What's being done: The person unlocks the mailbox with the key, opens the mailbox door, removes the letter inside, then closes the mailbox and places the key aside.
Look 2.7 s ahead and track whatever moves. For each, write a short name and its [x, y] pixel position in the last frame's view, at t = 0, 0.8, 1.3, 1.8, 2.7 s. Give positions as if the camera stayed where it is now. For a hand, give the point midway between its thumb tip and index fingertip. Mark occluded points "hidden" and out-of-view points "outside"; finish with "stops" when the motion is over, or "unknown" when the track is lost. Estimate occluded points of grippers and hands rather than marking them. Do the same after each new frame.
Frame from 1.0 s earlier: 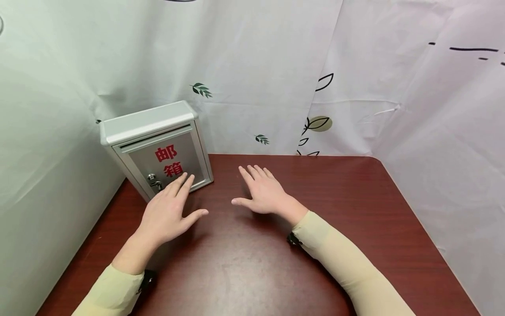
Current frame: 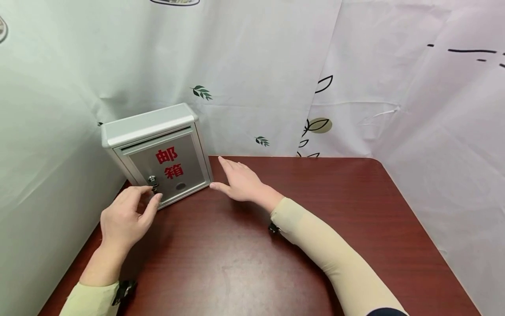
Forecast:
silver metal mailbox: [159, 157] [159, 157] [159, 156] [159, 156] [171, 158]
left hand: [147, 194] [121, 176] [121, 174] [121, 175] [133, 175]
right hand: [210, 171] [201, 153] [198, 152] [197, 149] [207, 153]

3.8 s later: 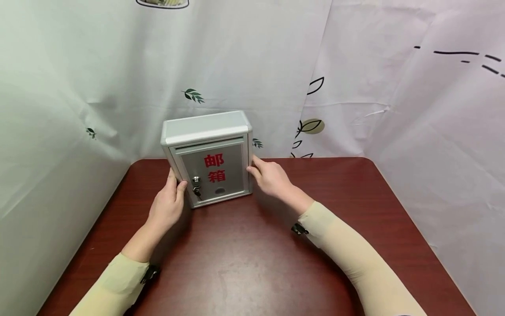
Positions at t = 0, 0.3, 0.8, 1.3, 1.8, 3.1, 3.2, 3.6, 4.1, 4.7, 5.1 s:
silver metal mailbox: [210, 160] [220, 160] [234, 160] [245, 160] [252, 159] [257, 158] stops
black-headed keys: [196, 187] [196, 187] [196, 187] [196, 187] [196, 187] [196, 187] [196, 187] [196, 187] [196, 187] [196, 187] [233, 180]
left hand: [173, 172] [182, 171] [196, 168] [207, 167] [215, 165] stops
right hand: [244, 166] [254, 167] [265, 169] [275, 172] [282, 170] [288, 173] [284, 175] [264, 180] [238, 181] [229, 182] [231, 182]

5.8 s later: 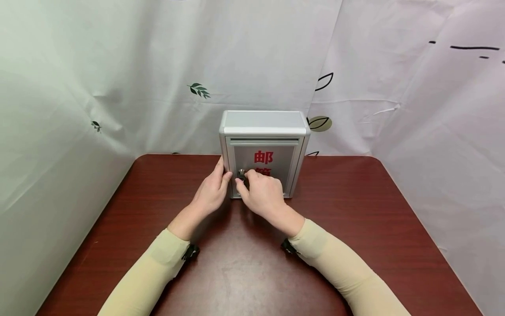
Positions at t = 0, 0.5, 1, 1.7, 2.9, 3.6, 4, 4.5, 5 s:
black-headed keys: [242, 178] [243, 178] [243, 178] [243, 178] [241, 187] [245, 196] [250, 201] [256, 208] [265, 215]
right hand: [238, 179] [238, 179] [237, 179] [236, 180] [236, 187] [240, 196] [243, 202] [250, 208] [259, 215]

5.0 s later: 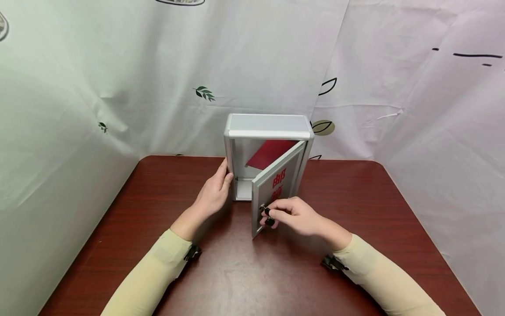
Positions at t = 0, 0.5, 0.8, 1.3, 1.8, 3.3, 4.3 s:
black-headed keys: [268, 217] [276, 220] [280, 222] [287, 224] [294, 226] [312, 229] [314, 229]
left hand: [227, 164] [226, 164] [226, 164] [226, 164] [226, 164] [227, 165] [216, 158]
right hand: [262, 218] [270, 223] [275, 224] [283, 226] [290, 228] [308, 229] [310, 228]

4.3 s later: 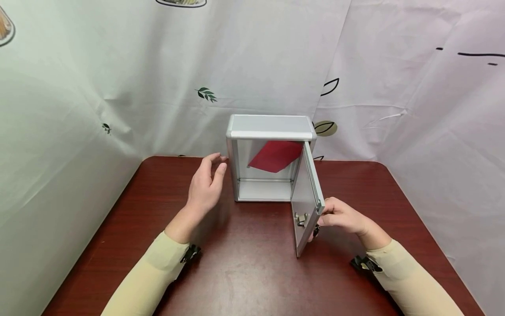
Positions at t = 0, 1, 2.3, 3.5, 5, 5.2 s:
red envelope: [275, 156] [275, 156] [279, 155] [279, 159] [264, 179] [260, 181]
left hand: [218, 159] [244, 172] [263, 150] [262, 163] [248, 181] [243, 182]

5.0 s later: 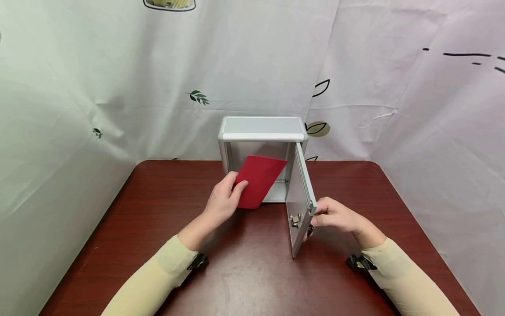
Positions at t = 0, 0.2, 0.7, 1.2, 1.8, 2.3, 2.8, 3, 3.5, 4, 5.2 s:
red envelope: [257, 181] [253, 182] [234, 186] [218, 189] [199, 192] [190, 195] [181, 204] [177, 207] [174, 210] [171, 212] [172, 214]
left hand: [241, 183] [237, 184] [217, 188] [202, 192] [184, 189] [177, 191] [170, 199] [167, 200] [162, 204] [154, 205] [154, 204]

